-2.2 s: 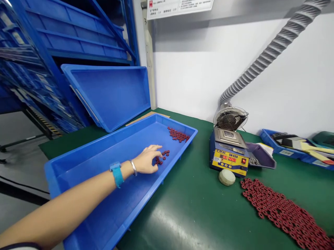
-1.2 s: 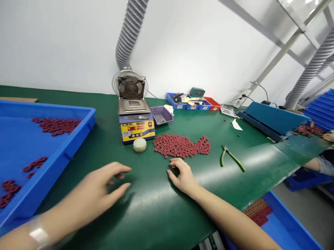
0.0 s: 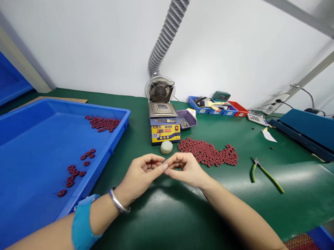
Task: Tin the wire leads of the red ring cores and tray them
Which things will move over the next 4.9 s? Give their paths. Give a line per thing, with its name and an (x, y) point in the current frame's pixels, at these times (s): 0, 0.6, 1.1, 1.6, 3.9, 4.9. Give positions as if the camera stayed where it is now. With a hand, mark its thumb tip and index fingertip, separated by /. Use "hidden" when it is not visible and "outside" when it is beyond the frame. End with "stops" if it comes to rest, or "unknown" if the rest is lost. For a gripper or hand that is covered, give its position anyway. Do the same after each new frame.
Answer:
red ring core with wire leads: (165, 165) (170, 131) (165, 94) (161, 101) hidden hidden
red ring core with wire leads: hidden hidden hidden hidden (179, 171) (173, 188)
left hand: (169, 166)/(167, 165) (156, 149)/(153, 151) (166, 165)/(164, 164) (168, 171)/(166, 169) (162, 198)/(159, 184) (175, 180)/(172, 188)
right hand: (164, 176)/(166, 168) (170, 132)/(172, 130) (165, 97)/(163, 97) (162, 104)/(159, 103) (179, 171)/(179, 172) (172, 196)/(172, 192)

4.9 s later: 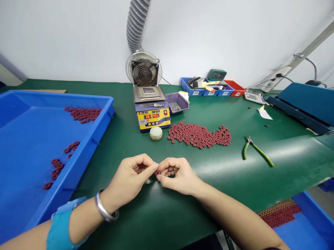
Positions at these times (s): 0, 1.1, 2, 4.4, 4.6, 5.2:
red ring core with wire leads: (158, 172) (164, 113) (147, 81) hidden hidden (32, 211)
red ring core with wire leads: hidden hidden hidden (155, 162) (152, 170) (159, 98)
left hand: (159, 164)/(156, 173) (153, 155)/(152, 156) (157, 169)/(158, 164) (126, 198)/(122, 176) (155, 184)/(153, 177) (157, 180)/(156, 174)
right hand: (157, 180)/(157, 176) (160, 115)/(160, 113) (149, 86)/(145, 85) (153, 166)/(153, 163) (150, 174)/(150, 167) (156, 99)/(157, 97)

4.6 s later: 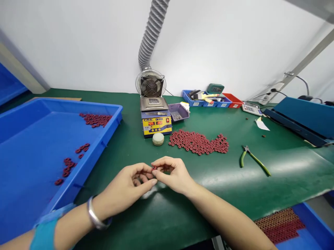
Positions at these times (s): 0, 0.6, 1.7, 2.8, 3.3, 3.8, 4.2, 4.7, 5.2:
red ring core with wire leads: (154, 169) (163, 107) (154, 92) hidden hidden hidden hidden hidden hidden
red ring core with wire leads: hidden hidden hidden hidden hidden (165, 155) (160, 167) (159, 175) (161, 175)
left hand: (156, 181)/(154, 176) (158, 180)/(157, 175) (153, 190)/(157, 178) unknown
right hand: (152, 172)/(152, 167) (161, 108)/(161, 107) (153, 94)/(153, 92) (168, 170)/(168, 158) (173, 148)/(174, 147) (166, 157)/(164, 156) (159, 171)/(158, 167) (159, 178)/(158, 175) (162, 175)/(162, 175)

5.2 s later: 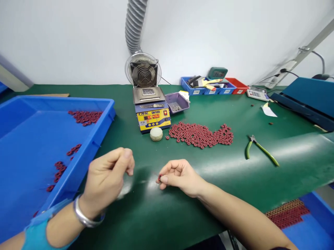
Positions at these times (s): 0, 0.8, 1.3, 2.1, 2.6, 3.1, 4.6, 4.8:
red ring core with wire leads: (160, 178) (160, 174) (160, 171) (161, 167) (160, 167) (161, 169) (159, 173) (158, 174)
left hand: (132, 152)/(130, 173) (151, 171)/(150, 173) (153, 170)/(150, 170) (156, 168)/(151, 174) (154, 168)/(150, 175) (154, 165)/(151, 170) (154, 170)/(154, 169) (154, 171)/(153, 171)
right hand: (160, 180)/(161, 177) (159, 176)/(162, 172) (159, 174)/(162, 170) (158, 176)/(164, 167) (158, 174)/(162, 168) (158, 176)/(162, 170) (159, 173)/(161, 172) (158, 173)/(160, 172)

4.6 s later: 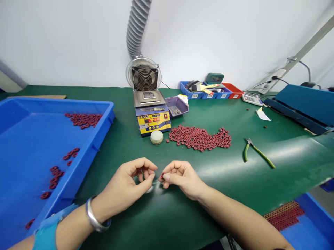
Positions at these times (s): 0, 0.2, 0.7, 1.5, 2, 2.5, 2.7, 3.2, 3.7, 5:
red ring core with wire leads: (162, 177) (161, 177) (162, 177) (159, 172) (158, 171) (161, 177) (161, 176) (162, 177) (161, 178) (160, 186)
left hand: (156, 174)/(157, 173) (157, 175)/(156, 175) (151, 165)/(147, 167) (163, 173)/(160, 173) (163, 173)/(158, 172) (166, 180)/(159, 180) (165, 180)/(159, 180) (166, 180)/(160, 181) (166, 182)/(160, 181) (165, 191)/(162, 185)
right hand: (162, 177)/(163, 175) (162, 177)/(163, 176) (163, 177)/(164, 175) (162, 171)/(162, 172) (160, 172)/(159, 171) (166, 168)/(167, 170) (166, 171)/(166, 171) (165, 170)/(166, 172) (169, 165)/(170, 168) (168, 181)/(166, 184)

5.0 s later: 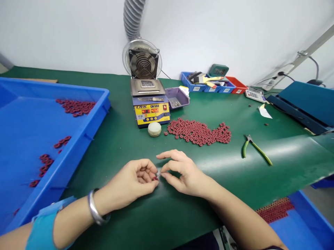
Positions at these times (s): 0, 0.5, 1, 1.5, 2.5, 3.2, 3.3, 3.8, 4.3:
red ring core with wire leads: (156, 179) (154, 174) (156, 177) (156, 177) (146, 175) (146, 179) stops
left hand: (161, 184)/(158, 178) (161, 176)/(156, 175) (162, 173)/(156, 177) (162, 173)/(157, 177) (157, 177)/(154, 183) (157, 180)/(154, 188) (158, 177)/(154, 185) (155, 181)/(154, 189) (156, 179)/(155, 186)
right hand: (165, 174)/(162, 177) (164, 173)/(159, 176) (165, 174)/(159, 177) (164, 174)/(159, 177) (159, 173)/(160, 178) (157, 177)/(161, 185) (158, 180)/(161, 180) (160, 176)/(162, 184) (159, 175)/(162, 182)

